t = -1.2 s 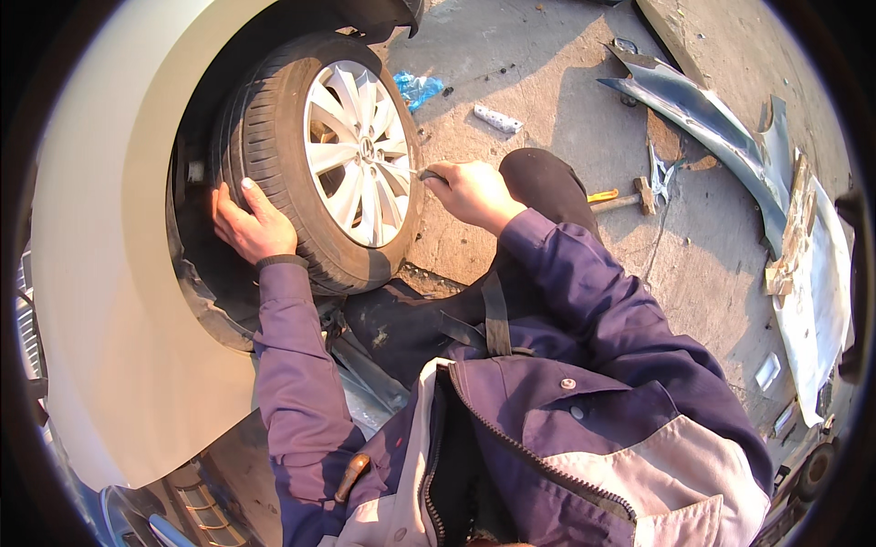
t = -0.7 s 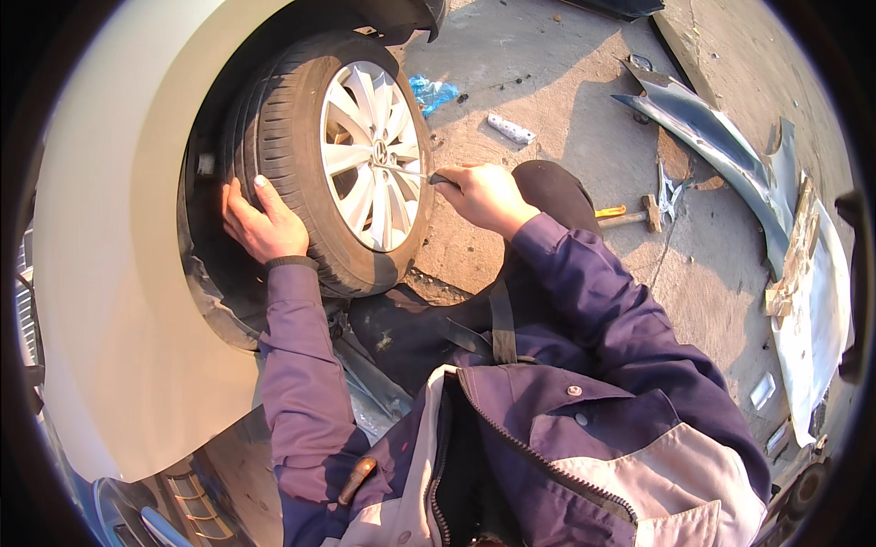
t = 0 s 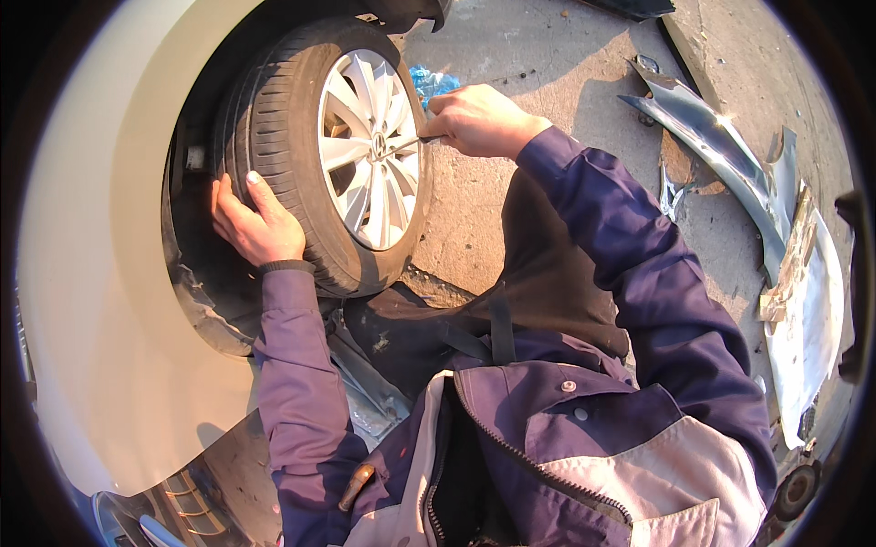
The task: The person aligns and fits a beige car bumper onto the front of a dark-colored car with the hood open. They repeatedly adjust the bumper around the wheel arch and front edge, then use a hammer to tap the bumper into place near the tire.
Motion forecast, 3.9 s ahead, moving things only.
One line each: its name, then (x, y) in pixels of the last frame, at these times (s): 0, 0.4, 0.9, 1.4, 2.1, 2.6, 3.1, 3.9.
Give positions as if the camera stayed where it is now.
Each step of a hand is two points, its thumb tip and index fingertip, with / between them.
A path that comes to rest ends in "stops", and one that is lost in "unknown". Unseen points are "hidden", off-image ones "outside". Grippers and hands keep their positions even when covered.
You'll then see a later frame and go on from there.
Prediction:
long screwdriver with dark handle: (418, 141) (426, 190) (474, 139) stops
left hand: (256, 173)/(229, 174) (258, 174)/(229, 175) (257, 173)/(228, 172) (257, 174)/(227, 173) (258, 173)/(229, 173) (259, 175)/(230, 175) (260, 176)/(230, 176) (256, 196)/(234, 187)
right hand: (445, 136)/(430, 135) (442, 207)/(436, 186) (458, 271)/(462, 264) (457, 299)/(465, 294) (452, 303)/(460, 299) (444, 313)/(455, 305) (448, 311)/(457, 302) (436, 433)/(450, 416)

